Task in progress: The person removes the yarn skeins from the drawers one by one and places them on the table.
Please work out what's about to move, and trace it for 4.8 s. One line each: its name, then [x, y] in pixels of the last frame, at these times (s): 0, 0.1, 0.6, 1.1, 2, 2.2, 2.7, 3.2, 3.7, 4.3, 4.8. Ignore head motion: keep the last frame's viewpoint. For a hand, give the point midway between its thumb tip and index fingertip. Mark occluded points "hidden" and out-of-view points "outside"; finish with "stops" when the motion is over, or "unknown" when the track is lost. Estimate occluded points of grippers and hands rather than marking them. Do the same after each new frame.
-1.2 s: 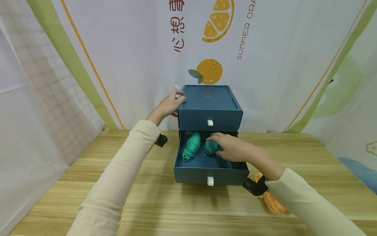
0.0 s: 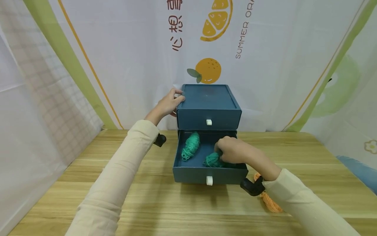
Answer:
teal yarn skein: [216, 159] [217, 159] [225, 146] [259, 144] [304, 181] [300, 185] [297, 187] stops
right hand: [217, 158] [217, 157] [222, 147] [259, 143] [303, 179] [300, 181] [299, 185] [304, 178] [276, 151] [200, 148] [181, 145]

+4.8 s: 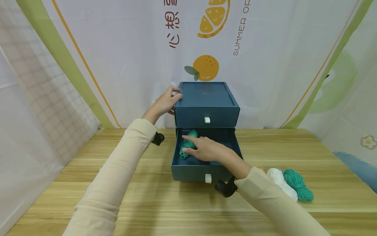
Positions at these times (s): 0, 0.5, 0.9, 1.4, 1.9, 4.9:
green-teal yarn skein: [188, 145] [190, 148] [190, 150] [200, 146] [244, 140] [316, 184]
right hand: [180, 143] [182, 150] [186, 154] [199, 145] [246, 140] unknown

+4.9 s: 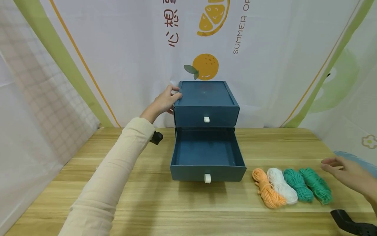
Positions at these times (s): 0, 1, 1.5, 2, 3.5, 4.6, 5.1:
blue middle drawer with white pull: [208, 172] [208, 172] [208, 171] [208, 171] [206, 153] [205, 135] [204, 135]

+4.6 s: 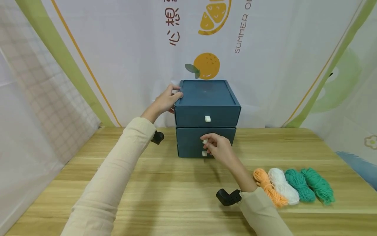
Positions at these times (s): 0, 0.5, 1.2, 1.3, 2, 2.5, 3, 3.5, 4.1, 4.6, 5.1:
blue bottom drawer with white pull: [203, 151] [203, 151] [203, 151] [203, 151] [204, 151] [205, 154] [206, 164] [206, 172] [205, 184] [206, 193] [206, 194]
coral yarn skein: hidden hidden hidden hidden hidden hidden [206, 146] [210, 151] [211, 157] [212, 163] [212, 163]
light pink yarn skein: hidden hidden hidden hidden hidden hidden [190, 148] [190, 153] [191, 157] [191, 163] [191, 163]
right hand: [200, 142] [200, 140] [202, 153] [202, 154] [199, 157] [200, 162] [202, 172] [201, 182] [200, 195] [201, 209] [204, 204]

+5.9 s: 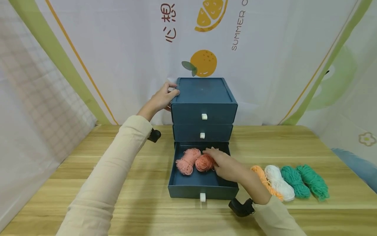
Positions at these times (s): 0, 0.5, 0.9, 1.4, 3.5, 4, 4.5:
coral yarn skein: [207, 162] [208, 173] [206, 175] [221, 161] [329, 179] stops
right hand: [206, 158] [206, 171] [206, 174] [224, 165] [327, 173] unknown

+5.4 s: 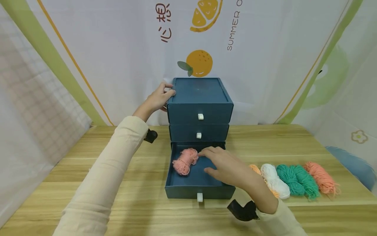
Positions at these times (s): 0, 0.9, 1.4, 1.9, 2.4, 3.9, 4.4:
light pink yarn skein: [185, 161] [188, 169] [190, 168] [205, 158] [245, 150] hidden hidden
right hand: [198, 164] [187, 166] [191, 166] [203, 154] [242, 146] unknown

